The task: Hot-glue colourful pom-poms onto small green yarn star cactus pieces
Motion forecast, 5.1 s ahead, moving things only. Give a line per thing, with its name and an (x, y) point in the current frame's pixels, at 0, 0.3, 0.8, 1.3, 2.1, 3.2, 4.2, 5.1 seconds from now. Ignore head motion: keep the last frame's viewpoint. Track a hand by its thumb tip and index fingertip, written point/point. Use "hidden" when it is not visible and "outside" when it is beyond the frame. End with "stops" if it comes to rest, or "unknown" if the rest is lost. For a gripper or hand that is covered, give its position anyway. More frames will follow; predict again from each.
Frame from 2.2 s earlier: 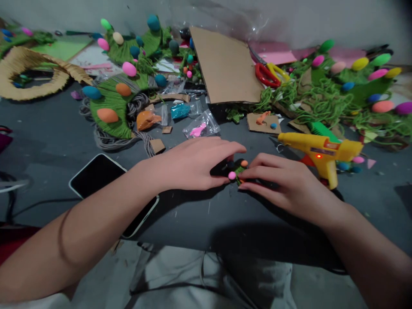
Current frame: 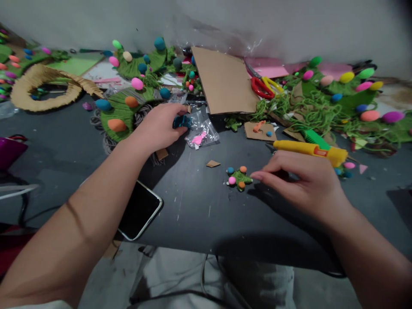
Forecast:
plastic bag of teal clay: (183, 121) (183, 118) (181, 116) (181, 117) (221, 153) (229, 157) (228, 172) (191, 123)
left hand: (186, 128)/(189, 113) (186, 126)/(187, 110) (187, 123)/(187, 109) (186, 124)/(189, 114) (227, 170)/(229, 152) (236, 173)/(241, 144) (237, 173)/(238, 164) (192, 123)/(194, 118)
right hand: (254, 176)/(261, 180) (254, 175)/(261, 182) (252, 178)/(257, 184) (254, 173)/(253, 174) (252, 170)/(244, 158) (250, 169)/(242, 162) (237, 181)/(237, 179) (288, 161)/(280, 147)

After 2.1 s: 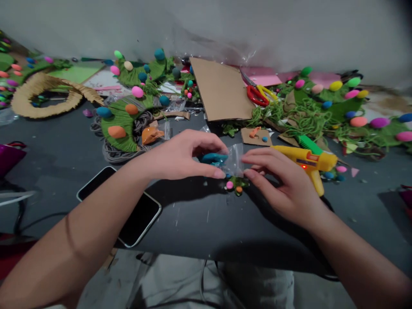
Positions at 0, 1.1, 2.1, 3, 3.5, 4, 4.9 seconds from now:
plastic bag of teal clay: (219, 159) (226, 163) (226, 177) (190, 130) (183, 131) (183, 128) (178, 126)
small cardboard piece with clay bits: (256, 136) (256, 136) (256, 136) (256, 136) (256, 136) (254, 135) (245, 136)
left hand: (225, 175)/(226, 157) (233, 178)/(238, 150) (235, 178)/(235, 169) (191, 130)/(192, 125) (180, 129)/(187, 122) (184, 125)/(186, 116) (183, 126)/(186, 116)
right hand: (249, 175)/(241, 163) (247, 173)/(239, 167) (235, 185)/(235, 184) (282, 166)/(274, 154) (258, 133)/(263, 131) (256, 129)/(258, 131) (243, 128)/(255, 129)

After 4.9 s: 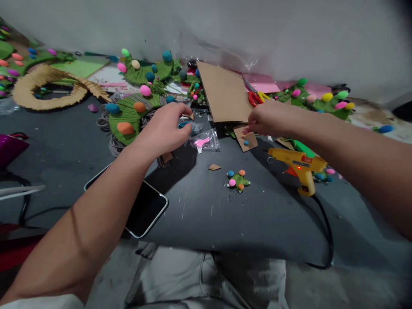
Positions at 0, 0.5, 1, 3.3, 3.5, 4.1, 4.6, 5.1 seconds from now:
left hand: (190, 126)/(193, 117) (190, 126)/(193, 117) (191, 125)/(194, 116) (225, 150)/(225, 152) stops
right hand: (244, 131)/(255, 133) (248, 125)/(256, 130) (249, 121)/(257, 124) (252, 131)/(251, 132) (251, 132)/(245, 135) (247, 125)/(242, 126) (247, 125)/(244, 125) (248, 115)/(246, 112)

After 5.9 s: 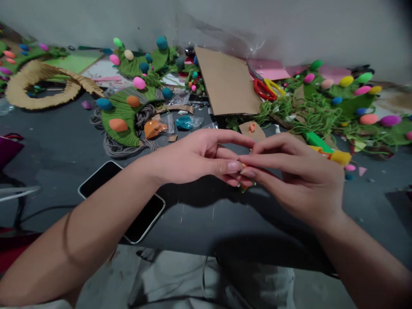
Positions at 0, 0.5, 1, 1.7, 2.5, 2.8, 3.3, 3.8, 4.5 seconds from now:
small piece of teal clay: (243, 166) hidden hidden (242, 159) (244, 156) (246, 146) (245, 155) stops
left hand: (244, 169)/(264, 147) (242, 166)/(255, 152) (246, 161)/(242, 154) (246, 168)/(248, 145) (252, 166)/(250, 140) (241, 145)/(238, 133) (248, 159)/(243, 143) (256, 165)/(254, 140) (254, 164)/(252, 140)
right hand: (246, 170)/(238, 164) (245, 174)/(231, 166) (251, 168)/(234, 171) (245, 166)/(237, 155) (244, 164)/(237, 153) (258, 151)/(254, 144) (247, 159)/(241, 156) (248, 160)/(240, 149) (246, 160)/(239, 151)

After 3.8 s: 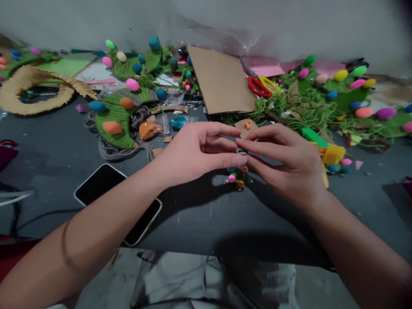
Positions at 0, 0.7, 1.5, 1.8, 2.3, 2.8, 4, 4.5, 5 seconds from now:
small piece of teal clay: (241, 151) (239, 153) (240, 143) (241, 140) (240, 144) hidden hidden hidden (238, 147)
left hand: (251, 162)/(249, 137) (249, 161)/(247, 137) (247, 153)/(239, 137) (241, 132)/(237, 131) (239, 142)/(233, 131) (244, 151)/(240, 136) (248, 152)/(240, 135) (251, 155)/(250, 137) (241, 132)/(241, 134)
right hand: (243, 157)/(235, 147) (241, 158)/(234, 148) (242, 158)/(235, 154) (254, 145)/(249, 136) (248, 148)/(245, 146) (240, 155)/(235, 150) (239, 157)/(231, 149) (241, 155)/(230, 143) (244, 152)/(241, 137)

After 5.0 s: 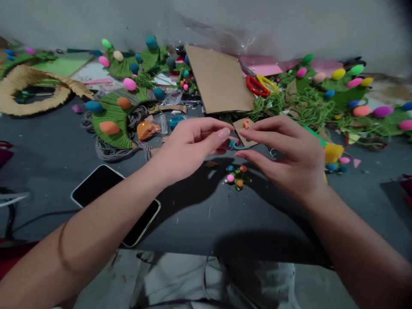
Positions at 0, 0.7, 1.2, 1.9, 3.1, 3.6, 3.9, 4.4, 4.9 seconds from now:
small piece of teal clay: (236, 146) (235, 144) (239, 136) (233, 149) (239, 146) (242, 150) hidden hidden hidden
left hand: (238, 131)/(239, 133) (235, 129)/(239, 133) (237, 132)/(231, 126) (240, 143)/(239, 137) (236, 139)/(234, 131) (244, 149)/(248, 135) (242, 141)/(237, 125) (242, 156)/(239, 136) (243, 154)/(246, 140)
right hand: (241, 151)/(238, 137) (244, 149)/(238, 135) (251, 142)/(247, 136) (235, 155)/(232, 152) (241, 151)/(231, 144) (235, 156)/(225, 138) (233, 159)/(223, 156) (238, 157)/(237, 159) (237, 158)/(231, 138)

